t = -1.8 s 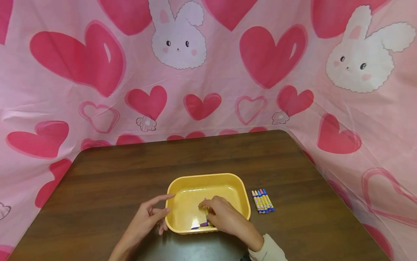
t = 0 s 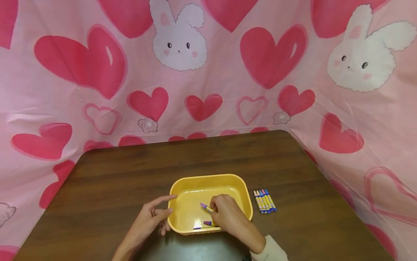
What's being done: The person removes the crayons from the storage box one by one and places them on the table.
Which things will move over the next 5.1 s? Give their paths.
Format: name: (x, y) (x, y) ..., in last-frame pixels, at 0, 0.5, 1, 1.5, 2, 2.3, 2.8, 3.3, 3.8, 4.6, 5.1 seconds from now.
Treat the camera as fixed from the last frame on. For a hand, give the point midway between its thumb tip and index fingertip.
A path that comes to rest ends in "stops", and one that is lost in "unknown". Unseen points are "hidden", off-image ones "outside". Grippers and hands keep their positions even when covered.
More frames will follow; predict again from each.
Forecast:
light purple crayon: (209, 209) (216, 202) (228, 200) (252, 190) (265, 188) (272, 193) (273, 198) stops
right hand: (213, 214) (219, 207) (231, 206) (254, 194) (267, 192) (275, 197) (278, 202) (279, 201) (274, 192) (216, 228) (215, 222)

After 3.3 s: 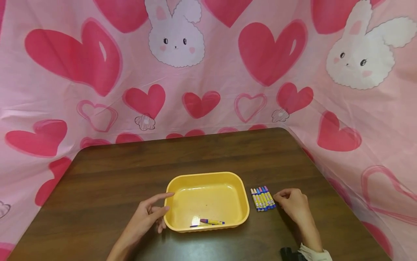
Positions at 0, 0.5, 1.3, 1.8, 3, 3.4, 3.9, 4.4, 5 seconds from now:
reddish purple crayon: (212, 221) (212, 221) (211, 222) (210, 215) (210, 202) (210, 201) (211, 196) (227, 190) (251, 184)
right hand: (276, 199) (271, 190) (213, 226) (212, 220) (209, 204) (209, 204) (211, 200) (227, 194) (252, 187)

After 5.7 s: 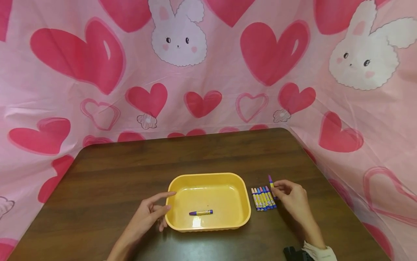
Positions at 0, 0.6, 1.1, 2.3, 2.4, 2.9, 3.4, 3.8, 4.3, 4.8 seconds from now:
reddish purple crayon: (272, 186) (274, 196) (274, 196) (271, 195) stops
right hand: (274, 189) (275, 196) (275, 195) (242, 196) (233, 197) (203, 208) (202, 214) (206, 219) (207, 220) (205, 215)

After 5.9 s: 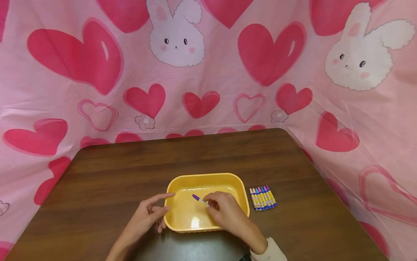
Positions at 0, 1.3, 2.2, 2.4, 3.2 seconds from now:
dark violet crayon: (203, 202) (249, 184) (276, 191) (275, 193) (274, 196)
right hand: (205, 207) (251, 190) (279, 197) stops

